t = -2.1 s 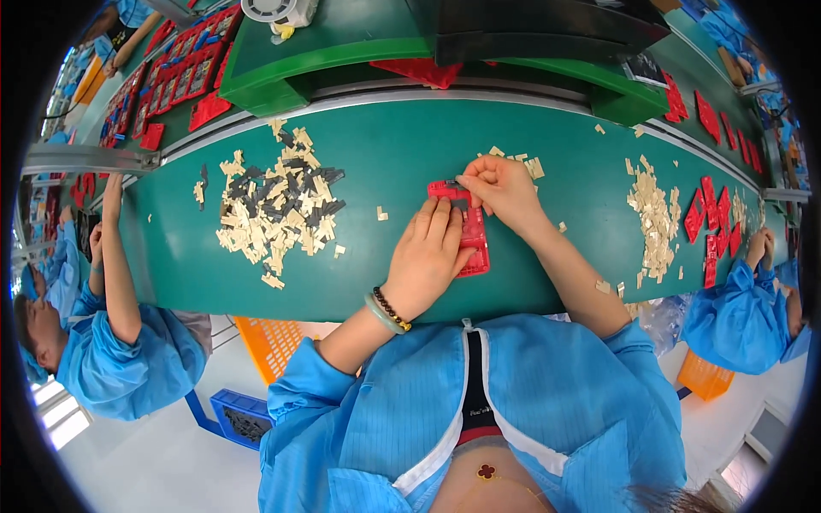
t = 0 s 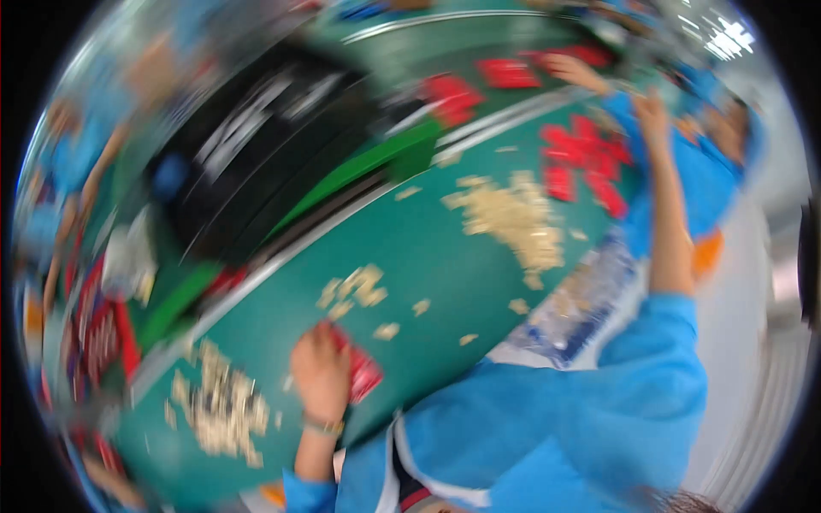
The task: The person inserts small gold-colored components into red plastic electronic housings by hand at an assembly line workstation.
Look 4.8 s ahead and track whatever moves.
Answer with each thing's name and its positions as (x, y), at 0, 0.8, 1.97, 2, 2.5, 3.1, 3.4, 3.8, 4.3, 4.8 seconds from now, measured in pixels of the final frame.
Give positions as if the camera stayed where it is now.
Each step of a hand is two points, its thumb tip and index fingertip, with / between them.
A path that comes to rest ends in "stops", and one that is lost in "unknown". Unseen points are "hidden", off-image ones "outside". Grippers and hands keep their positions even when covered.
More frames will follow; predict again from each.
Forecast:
red plastic housing: (351, 363) (174, 407) hidden hidden hidden hidden hidden hidden hidden hidden
red plastic housing: hidden hidden hidden hidden hidden hidden hidden hidden (200, 288) (324, 359)
small black adhesive component: hidden hidden (293, 376) (296, 376) (288, 354) (336, 368) (326, 376) (344, 373) (321, 302) (355, 323)
left hand: (344, 349)/(324, 323) (227, 421)/(216, 410) (294, 380)/(295, 375) (299, 379)/(298, 374) (292, 368)/(304, 364) (331, 389)/(323, 384) (322, 380)/(315, 380) (339, 379)/(334, 379) (238, 286)/(220, 275) (363, 387)/(353, 368)
right hand: (633, 99)/(640, 87) (218, 440)/(208, 434) (297, 378)/(283, 372) (302, 376)/(290, 371) (300, 367)/(298, 356) (346, 358)/(336, 354) (339, 357)/(337, 341) (367, 380)/(365, 367) (327, 303)/(326, 296) (365, 322)/(361, 316)

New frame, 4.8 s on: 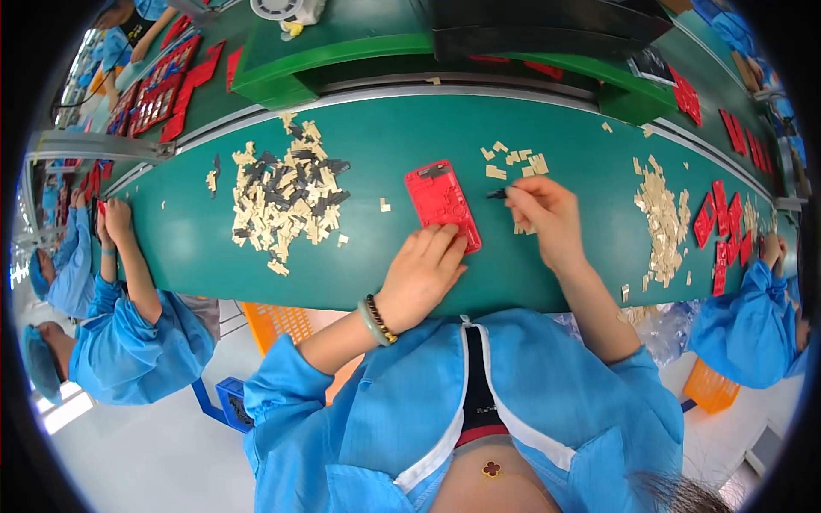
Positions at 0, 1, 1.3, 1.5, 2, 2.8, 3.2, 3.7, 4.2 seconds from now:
red plastic housing: (443, 208) (224, 204) (249, 16) stops
red plastic housing: hidden (129, 120) (129, 120) (129, 120) (170, 108) (154, 110) (437, 228) (448, 227) (449, 224)
small black adhesive component: (498, 194) (517, 162) (551, 182) (566, 193) hidden hidden (489, 128) (438, 184) (438, 185)
left hand: (452, 261)/(462, 235) (255, 255)/(245, 241) (200, 102)/(185, 82) (186, 119)/(179, 117) (204, 123)/(190, 104) (182, 130)/(178, 129) (435, 218)/(429, 178) (450, 245)/(440, 212) (450, 241)/(440, 208)
right hand: (509, 198)/(507, 191) (527, 177)/(527, 172) (545, 218)/(554, 190) (553, 228)/(568, 195) (532, 205)/(540, 170) (483, 201)/(481, 145) (499, 163)/(503, 132) (445, 175)/(450, 178) (444, 180)/(450, 181)

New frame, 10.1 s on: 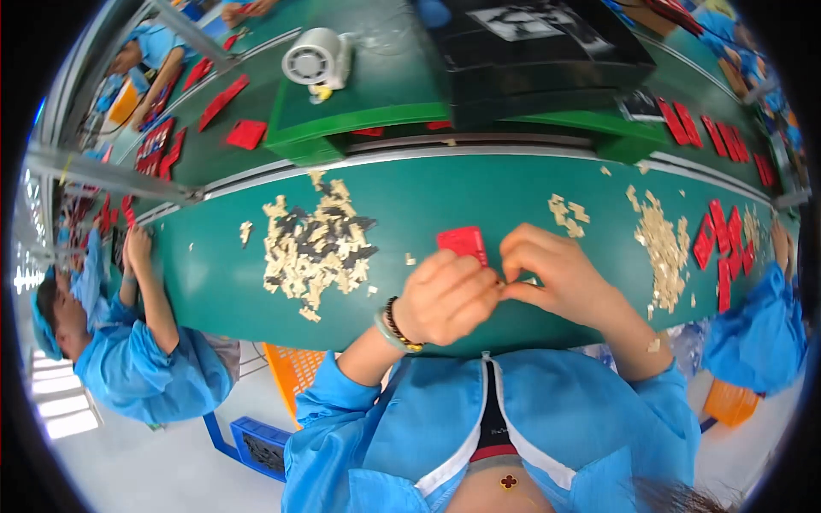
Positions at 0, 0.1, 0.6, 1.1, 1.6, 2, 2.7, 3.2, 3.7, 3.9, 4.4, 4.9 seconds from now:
red plastic housing: (464, 254) (464, 254) (464, 254) (469, 270) (482, 279) (477, 271) (477, 271) (477, 271) (477, 271) (477, 271) (477, 271) (470, 271)
small black adhesive component: (500, 285) (499, 285) (488, 247) (480, 220) hidden hidden hidden hidden hidden (521, 294) hidden hidden
clear sheet of black parts: hidden hidden hidden hidden hidden (602, 26) (556, 5) (775, 207) hidden hidden hidden hidden
left hand: (489, 295)/(495, 283) (489, 298)/(495, 286) (457, 279)/(463, 263) (448, 275)/(445, 246) (469, 250)/(469, 231) (449, 249)/(447, 248) (428, 261)/(427, 254) (426, 274)/(424, 266) (433, 280)/(435, 255) (496, 301)/(500, 270) (435, 287)/(443, 275) (468, 295)/(470, 254)
right hand: (503, 294)/(515, 276) (502, 297)/(513, 280) (504, 291)/(499, 272) (488, 224)/(480, 219) (480, 243)/(481, 232) (599, 89)/(600, 83) (560, 25)/(560, 19) (767, 218)/(768, 222) (697, 191)/(696, 183) (542, 317)/(534, 310) (456, 292)/(455, 281) (736, 171)/(738, 168)

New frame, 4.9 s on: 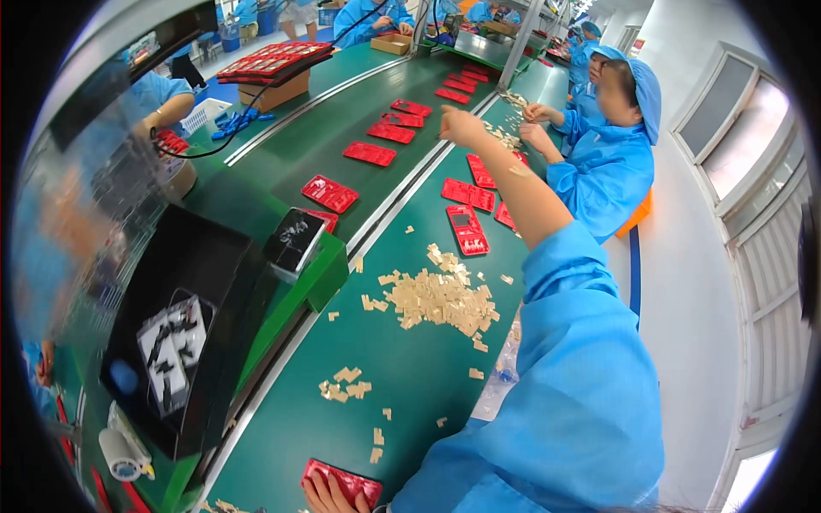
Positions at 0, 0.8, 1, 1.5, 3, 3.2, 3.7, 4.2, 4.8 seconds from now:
small black adhesive component: hidden (368, 333) (323, 447) (314, 460) hidden hidden hidden hidden hidden
left hand: (363, 489)/(330, 473) (367, 489)/(329, 474) (355, 492)/(325, 483) (358, 479)/(328, 474) (335, 469)/(312, 455) (325, 475)/(302, 463) (372, 495)/(333, 483) (341, 450)/(311, 430) (344, 469)/(323, 453)
right hand: (440, 138)/(440, 133) (366, 327)/(362, 322) (324, 438)/(325, 434) (314, 453)/(317, 449) (371, 485)/(356, 476) (372, 495)/(357, 484) (499, 147)/(495, 116) (535, 109)/(534, 94) (523, 102)/(523, 97)

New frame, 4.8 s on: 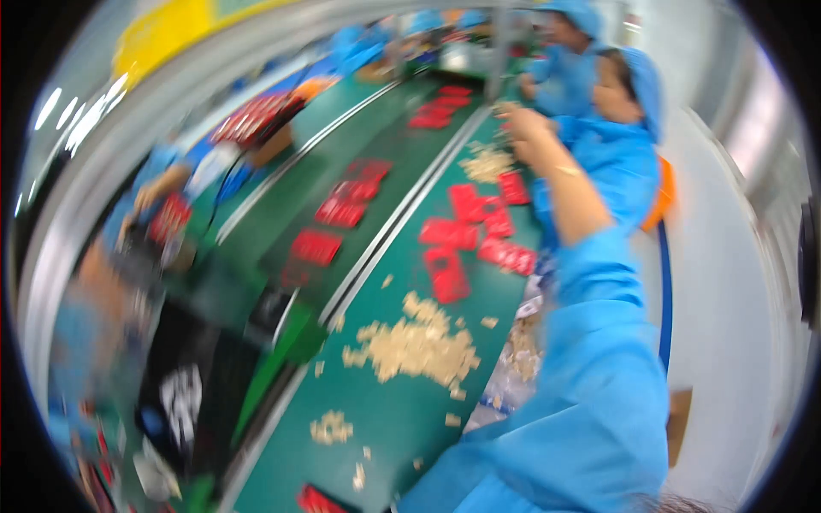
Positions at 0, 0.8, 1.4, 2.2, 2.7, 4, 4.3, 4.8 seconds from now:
red plastic housing: (326, 504) outside stops
small black adhesive component: hidden hidden hidden hidden outside outside outside (330, 511)
left hand: (337, 499)/(316, 486) outside/(168, 511) outside outside outside outside outside outside
right hand: (496, 120)/(496, 114) (498, 454)/(480, 446) outside (362, 427)/(336, 420) outside (322, 493)/(317, 492) outside/(323, 507) (342, 500)/(328, 497)

